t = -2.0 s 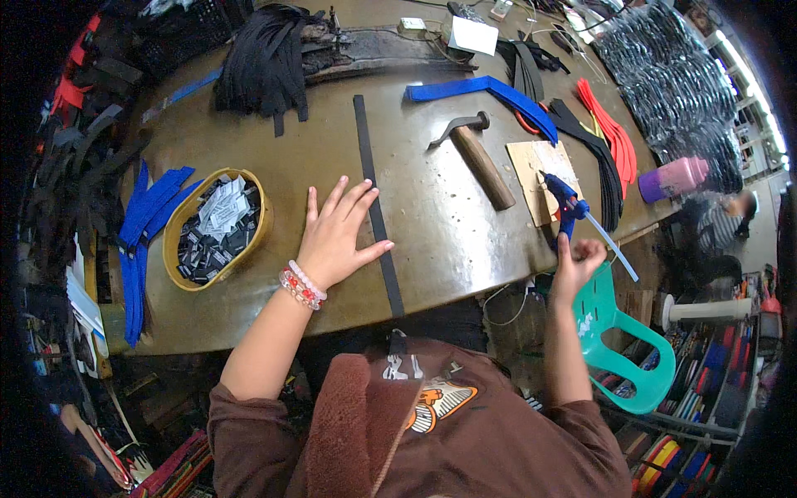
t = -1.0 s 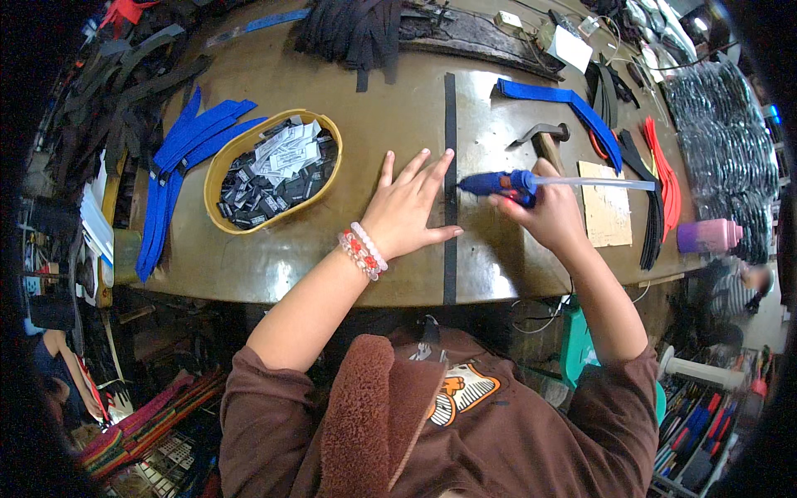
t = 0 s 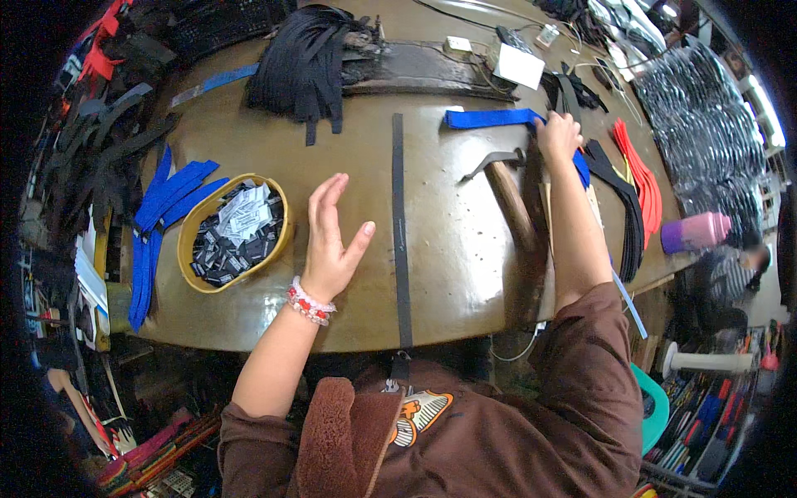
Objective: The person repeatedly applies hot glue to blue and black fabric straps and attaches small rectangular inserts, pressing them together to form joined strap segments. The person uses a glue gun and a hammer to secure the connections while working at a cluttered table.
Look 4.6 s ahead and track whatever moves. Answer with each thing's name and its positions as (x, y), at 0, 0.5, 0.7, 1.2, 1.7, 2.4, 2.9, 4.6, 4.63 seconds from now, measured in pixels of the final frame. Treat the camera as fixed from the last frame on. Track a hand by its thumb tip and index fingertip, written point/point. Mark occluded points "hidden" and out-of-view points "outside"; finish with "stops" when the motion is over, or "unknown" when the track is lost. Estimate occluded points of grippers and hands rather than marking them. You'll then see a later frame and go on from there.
blue hot glue gun: hidden hidden hidden (589, 252) (589, 252) (476, 242) (448, 217) (587, 249) (587, 249)
narrow black strap: (400, 230) (400, 230) (400, 230) (400, 230) (400, 230) (400, 230) (400, 230) (408, 244) (409, 244)
blue V-shaped strap: (533, 117) (540, 101) (531, 85) (401, 236) (406, 238) (404, 233) (406, 235) (411, 230) (411, 230)
left hand: (371, 224)/(343, 177) (372, 219)/(354, 175) (375, 214)/(359, 166) (385, 237)/(373, 238) (393, 254)/(407, 234) (393, 240)/(393, 211) (393, 240)/(395, 212) (410, 340)/(408, 310) (411, 337)/(409, 310)
right hand: (537, 120)/(550, 115) (548, 113)/(556, 113) (543, 98)/(549, 94) (421, 235)/(422, 223) (479, 256)/(485, 239) (480, 264)/(488, 236) (450, 232)/(471, 213) (415, 225)/(421, 221) (417, 226)/(422, 221)

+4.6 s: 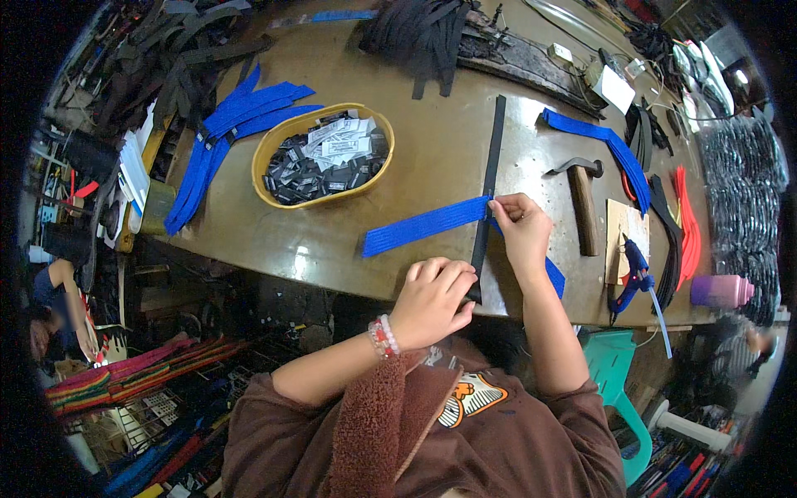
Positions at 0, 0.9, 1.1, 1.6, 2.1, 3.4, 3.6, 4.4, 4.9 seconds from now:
wooden-handled hammer: (582, 203) (582, 203) (582, 203) (582, 203) (596, 190) (594, 213) stops
narrow black strap: (486, 218) (470, 195) (468, 196) (483, 174) (531, 209) (497, 179) (500, 168) (490, 189) (474, 232)
blue V-shaped strap: (487, 207) (465, 211) (464, 212) (468, 215) (512, 251) (482, 212) stops
small black label: (492, 203) (482, 213) (481, 214) (502, 235) (521, 255) hidden hidden hidden hidden
left hand: (466, 307)/(473, 279) (479, 189)/(465, 185) (480, 187)/(465, 184) (483, 183)/(471, 173) (514, 324)/(530, 276) (466, 250)/(466, 249) (488, 198)/(484, 184) (458, 260)/(467, 258) (340, 153)/(342, 130)
right hand: (495, 204)/(500, 201) (495, 241)/(487, 227) (496, 242)/(487, 226) (495, 232)/(482, 210) (587, 216)/(598, 182) (544, 192)/(557, 185) (496, 134)/(513, 133) (489, 226)/(487, 201) (491, 220)/(488, 202)

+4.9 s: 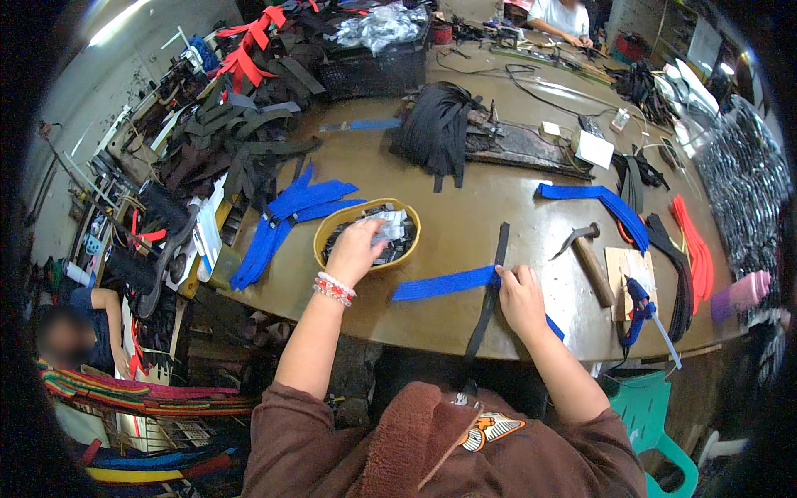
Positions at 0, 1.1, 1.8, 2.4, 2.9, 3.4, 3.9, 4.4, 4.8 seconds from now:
blue hot glue gun: (639, 303) (639, 303) (639, 303) (592, 267) (536, 266) (641, 305) stops
small white label: hidden (509, 312) (504, 300) (478, 265) (485, 268) (505, 297) (499, 315) (492, 276) (494, 275)
left hand: (380, 237)/(380, 219) (497, 313)/(501, 294) (491, 296)/(494, 290) (467, 262)/(471, 263) (471, 266)/(475, 267) (495, 291)/(498, 290) (489, 309)/(486, 310) (484, 276)/(475, 276) (473, 289)/(486, 279)
right hand: (505, 285)/(501, 270) (505, 305)/(507, 299) (558, 313)/(555, 313) (591, 282)/(599, 267) (526, 286)/(542, 274) (631, 317)/(647, 314) (498, 318)/(504, 313) (506, 300)/(502, 282) (503, 311)/(486, 301)

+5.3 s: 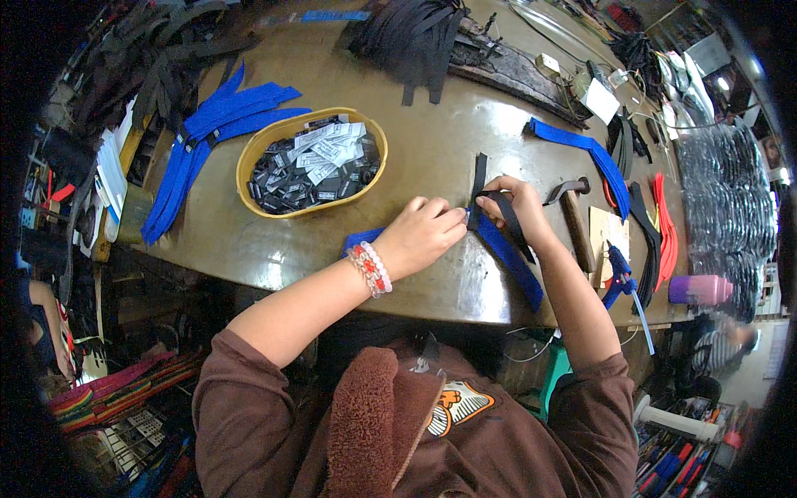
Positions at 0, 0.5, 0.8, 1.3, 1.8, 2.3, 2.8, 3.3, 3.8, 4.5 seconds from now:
wooden-handled hammer: (575, 224) (575, 212) (559, 259) (516, 247) (568, 211) (563, 211) (556, 205) (570, 214) stops
narrow black strap: (496, 199) (499, 208) (499, 227) (496, 210) (210, 75) hidden hidden hidden hidden hidden
blue V-shaped strap: (474, 219) (477, 256) (472, 260) (467, 257) (218, 71) (207, 113) stops
narrow black strap: hidden hidden hidden hidden hidden hidden (394, 55) (484, 184) (467, 207) (473, 222)
small white label: (466, 232) (463, 248) (461, 257) (455, 255) (219, 63) hidden hidden hidden hidden hidden
left hand: (449, 238)/(455, 230) (452, 263)/(467, 253) (433, 260)/(437, 244) (467, 321)/(477, 296) (186, 104)/(196, 108) (407, 66)/(401, 64) (395, 62)/(377, 58) (481, 221)/(487, 221) (489, 103)/(481, 85) (468, 254)/(474, 193)
right hand: (484, 205)/(484, 204) (566, 197)/(584, 176) (552, 268)/(558, 237) (524, 263)/(526, 230) (566, 224)/(578, 211) (560, 223)/(573, 209) (551, 220)/(566, 206) (492, 266)/(493, 245) (453, 326)/(453, 310) (459, 328)/(467, 322)

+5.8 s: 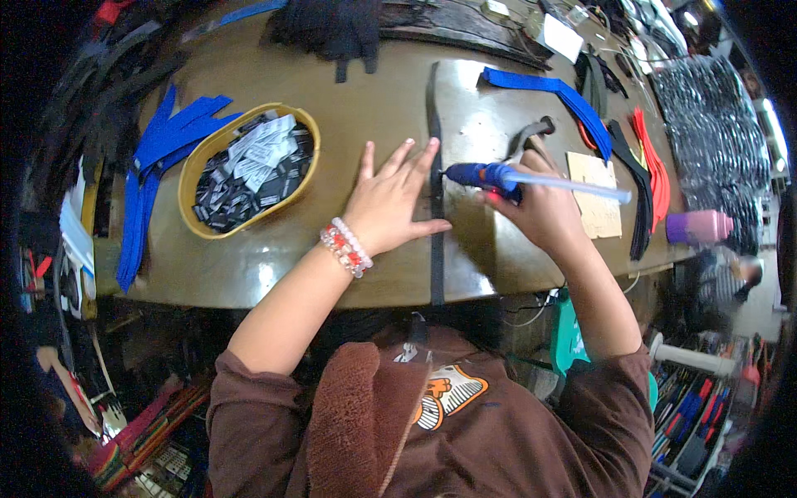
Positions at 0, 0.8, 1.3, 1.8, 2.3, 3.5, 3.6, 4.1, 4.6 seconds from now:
blue hot glue gun: (489, 178) hidden hidden (618, 224) (618, 224) (488, 173) (489, 187) (608, 220) (613, 223)
blue V-shaped strap: (558, 86) (565, 90) (574, 60) (437, 184) stops
left hand: (444, 227)/(432, 143) (435, 235)/(425, 152) (448, 196)/(434, 121) (416, 186)/(402, 183) (417, 209)/(434, 188) (421, 198)/(425, 168) (421, 199)/(425, 168) (232, 153)/(235, 145) (244, 160)/(245, 152)
right hand: (495, 201)/(511, 183) (562, 92)/(573, 96) (584, 83)/(586, 75) (456, 188)/(454, 174) (499, 218)/(507, 206) (482, 198)/(499, 178) (496, 199)/(510, 180) (589, 247)/(614, 245) (529, 241)/(532, 234)

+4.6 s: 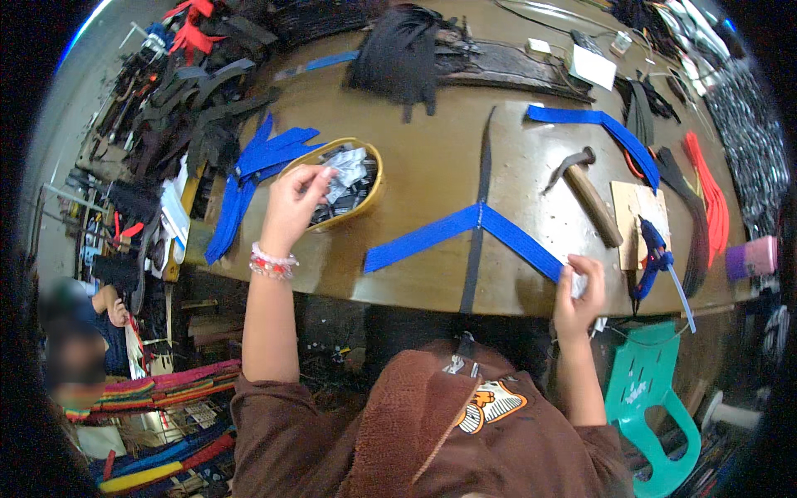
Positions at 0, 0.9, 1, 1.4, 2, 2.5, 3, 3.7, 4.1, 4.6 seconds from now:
wooden-handled hammer: (589, 198) (589, 198) (589, 198) (589, 198) (589, 198) (589, 198) (589, 198) (591, 179) (600, 236) (569, 237)
narrow black strap: (479, 220) (479, 220) (479, 220) (479, 220) (479, 220) (480, 199) (489, 191) (480, 184) (539, 206) (539, 198)
blue V-shaped strap: (481, 214) (480, 215) (480, 216) (479, 215) (478, 216) (480, 215) (478, 221) (475, 226) (514, 246) (509, 256)
small black label: hidden (456, 175) (444, 159) (445, 172) stops
small black label: hidden hidden hidden hidden (473, 214) hidden hidden (469, 225) (519, 244) hidden
left hand: (326, 178)/(327, 173) (441, 170)/(436, 167) (435, 161)/(429, 157) (439, 188)/(434, 185) (476, 210)/(464, 195) (465, 236)/(473, 227) (453, 245)/(471, 231) (469, 268)/(479, 232) (514, 330)/(534, 277) (509, 321)/(521, 293)
right hand: (567, 267)/(570, 259) (528, 251)/(528, 247) (528, 251)/(528, 247) (526, 253)/(526, 250) (527, 252)/(527, 249) (485, 239)/(491, 229) (488, 206)/(496, 208) (551, 184)/(548, 159) (581, 249)/(588, 212) (566, 262)/(573, 231)

